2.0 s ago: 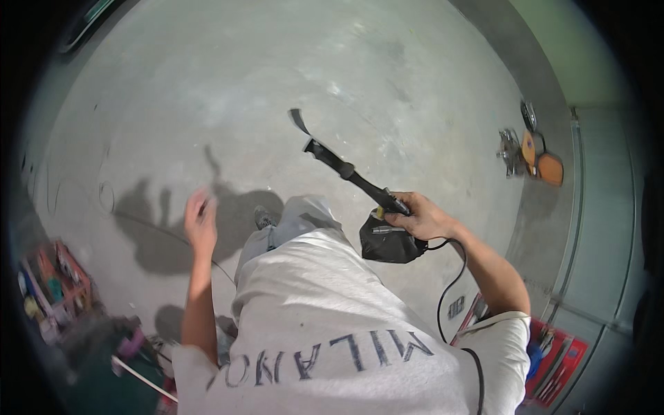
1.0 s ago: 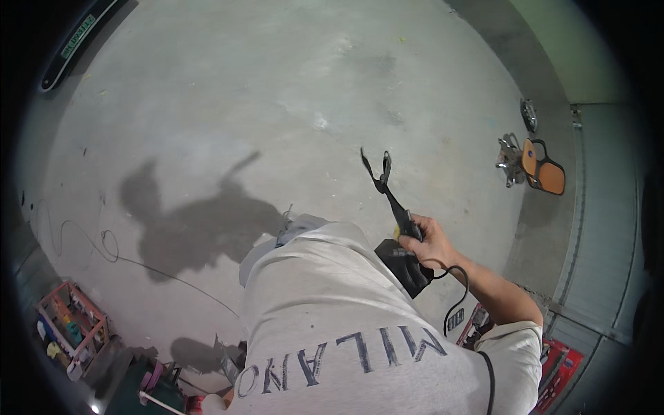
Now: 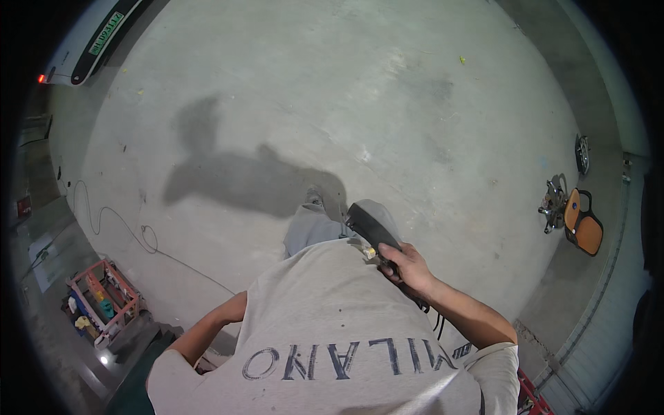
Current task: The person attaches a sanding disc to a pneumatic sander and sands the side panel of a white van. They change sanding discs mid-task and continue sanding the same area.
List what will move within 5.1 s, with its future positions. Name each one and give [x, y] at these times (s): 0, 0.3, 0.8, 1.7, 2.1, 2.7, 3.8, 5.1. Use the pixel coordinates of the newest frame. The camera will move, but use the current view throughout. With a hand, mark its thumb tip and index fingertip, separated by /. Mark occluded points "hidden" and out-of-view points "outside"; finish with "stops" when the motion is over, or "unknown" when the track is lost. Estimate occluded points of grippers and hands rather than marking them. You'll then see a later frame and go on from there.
small yellow sanding block: [370, 253] [416, 197] [440, 177] hidden hidden [352, 271] hidden hidden
left hand: [266, 308]/[268, 299] [291, 287]/[293, 283] [303, 272]/[315, 269] [377, 206]/[379, 194] [332, 232]/[340, 218] [317, 312]/[310, 310] outside unknown
right hand: [381, 246]/[379, 256] [412, 209]/[406, 208] [451, 191]/[436, 190] [410, 194]/[403, 202] [354, 226]/[354, 235] [356, 299]/[365, 269] unknown

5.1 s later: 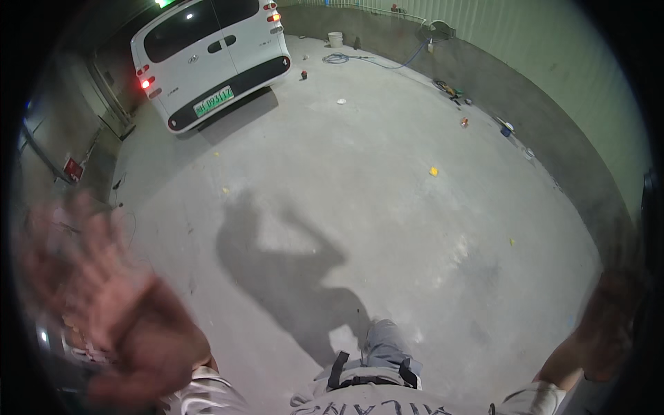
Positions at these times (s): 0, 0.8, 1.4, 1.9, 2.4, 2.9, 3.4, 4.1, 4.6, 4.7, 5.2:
red and black pneumatic sander: [304, 76] [304, 76] [304, 76] [304, 76] [304, 76] [304, 76] [304, 76] [304, 76] [292, 82] [291, 80] [287, 42]
silver pneumatic sander with yellow pad: hidden hidden [292, 60] [292, 60] [292, 60] [292, 60] [292, 60] [292, 60] [295, 62] [296, 62] [314, 50]
small yellow sanding block: hidden [424, 131] [448, 54] [428, 32] [378, 59] [351, 36] hidden hidden hidden hidden hidden
left hand: [106, 346]/[71, 245] [292, 184]/[288, 188] [391, 68]/[396, 66] [345, 94]/[339, 97] [342, 61]/[337, 62] [320, 63]/[315, 66] [306, 65]/[297, 69] [297, 89]/[292, 94] [296, 89]/[292, 92] [297, 86]/[292, 88] [290, 49]/[288, 50]

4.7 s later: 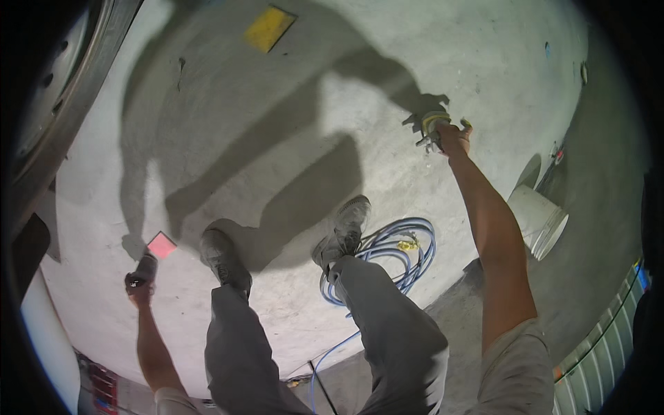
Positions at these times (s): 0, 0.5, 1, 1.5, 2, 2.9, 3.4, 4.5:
red and black pneumatic sander: [139, 278] [458, 357] [540, 245] [505, 231] [496, 232] [480, 234] stops
silver pneumatic sander with yellow pad: [435, 129] [428, 271] [457, 284] [465, 240] [476, 240] hidden hidden hidden
white plastic bucket with sponges: [537, 221] [537, 221] [537, 221] [537, 221] [537, 221] [533, 224] [556, 190] hidden
left hand: [148, 276]/[132, 271] [326, 332]/[353, 294] [522, 240]/[521, 242] [497, 234]/[497, 236] [507, 243]/[508, 241] [492, 321]/[474, 314] [489, 319]/[477, 318] [580, 219]/[563, 214]
right hand: [436, 125]/[454, 126] [434, 280]/[446, 263] [466, 292]/[469, 289] [474, 244]/[476, 246] [500, 237]/[495, 232] [552, 226]/[551, 230] [575, 191]/[571, 197] unknown

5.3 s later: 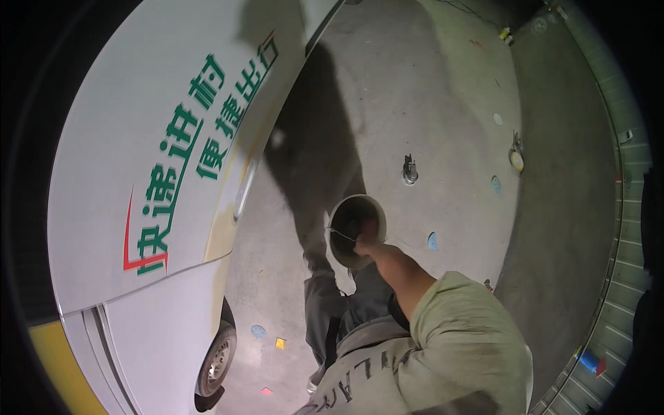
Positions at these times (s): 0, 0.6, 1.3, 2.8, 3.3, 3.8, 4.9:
white plastic bucket with sponges: [357, 231] [423, 217] [428, 220] stops
small yellow sanding block: hidden hidden hidden [359, 245] [355, 247] [355, 249] [382, 359]
left hand: [329, 366]/[323, 361] [249, 244]/[248, 226] [220, 249]/[223, 231] [216, 260]/[222, 248] [258, 117]/[268, 101] [229, 197]/[237, 174] [339, 200]/[352, 196]
right hand: [357, 251]/[360, 248] [425, 241]/[427, 241] [428, 260]/[436, 253] [349, 257]/[360, 243] [342, 257]/[356, 247] [343, 261]/[357, 248] [375, 358]/[382, 354]

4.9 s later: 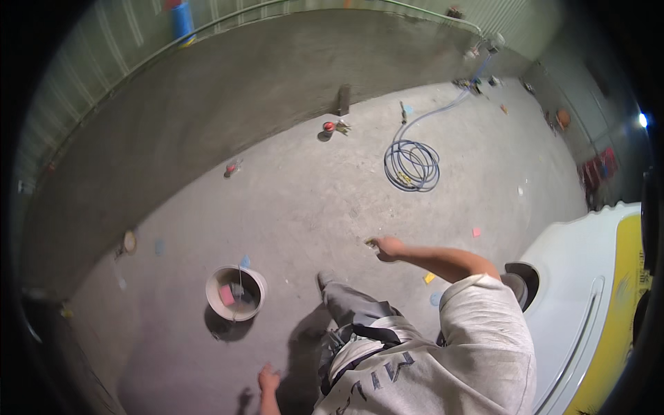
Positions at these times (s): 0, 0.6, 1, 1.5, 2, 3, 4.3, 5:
blue air hose with metal coupler: [403, 112] [403, 112] [403, 112] [403, 112] [404, 113] [443, 128] [457, 133] [458, 109]
light blue sanding disc: [408, 109] [408, 109] [408, 109] [408, 109] [408, 109] [408, 109] [412, 89] [466, 85]
small yellow sanding block: [372, 244] [422, 214] [448, 186] [421, 141] [402, 115] [437, 130] [459, 133] hidden
left hand: [279, 372]/[269, 363] [315, 250]/[310, 245] [345, 165]/[345, 161] [356, 112]/[355, 111] [347, 125]/[347, 125] [392, 110]/[390, 108] [411, 89]/[411, 91] [466, 89]/[464, 90]
right hand: [375, 254]/[368, 246] [419, 214]/[420, 218] [443, 184]/[448, 192] [421, 134]/[422, 139] [405, 114]/[405, 117] [437, 130]/[436, 130] [457, 130]/[457, 132] [467, 106]/[463, 106]

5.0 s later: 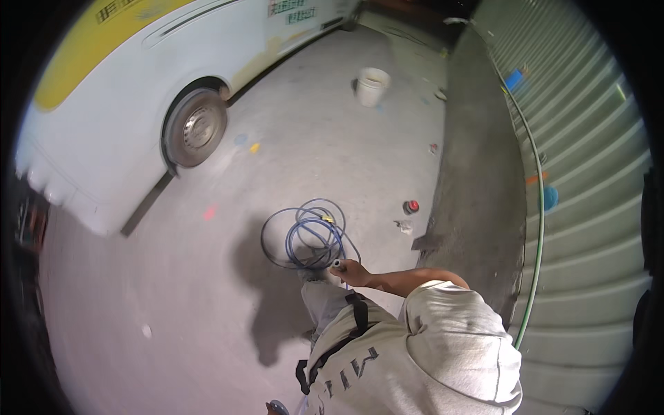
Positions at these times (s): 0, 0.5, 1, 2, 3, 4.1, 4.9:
white plastic bucket with sponges: [371, 86] [371, 86] [371, 86] [371, 86] [376, 82] [422, 79] [410, 55]
blue air hose with metal coupler: [338, 267] [363, 230] [373, 187] [427, 101] [432, 114] [441, 99] [401, 58]
light blue sanding disc: [277, 408] [231, 330] [211, 218] [345, 89] hidden hidden hidden
small yellow sanding block: hidden hidden [377, 187] [427, 102] [433, 111] [441, 96] [404, 56]
left hand: [277, 398]/[277, 398] [227, 315]/[228, 321] [219, 208]/[217, 210] [356, 93]/[352, 95] [365, 74]/[365, 76] [414, 89]/[414, 91] [373, 68]/[370, 69]
right hand: [329, 271]/[333, 273] [354, 235]/[356, 235] [365, 184]/[373, 190] [423, 100]/[424, 103] [431, 107]/[431, 113] [441, 94]/[440, 98] [399, 55]/[402, 58]

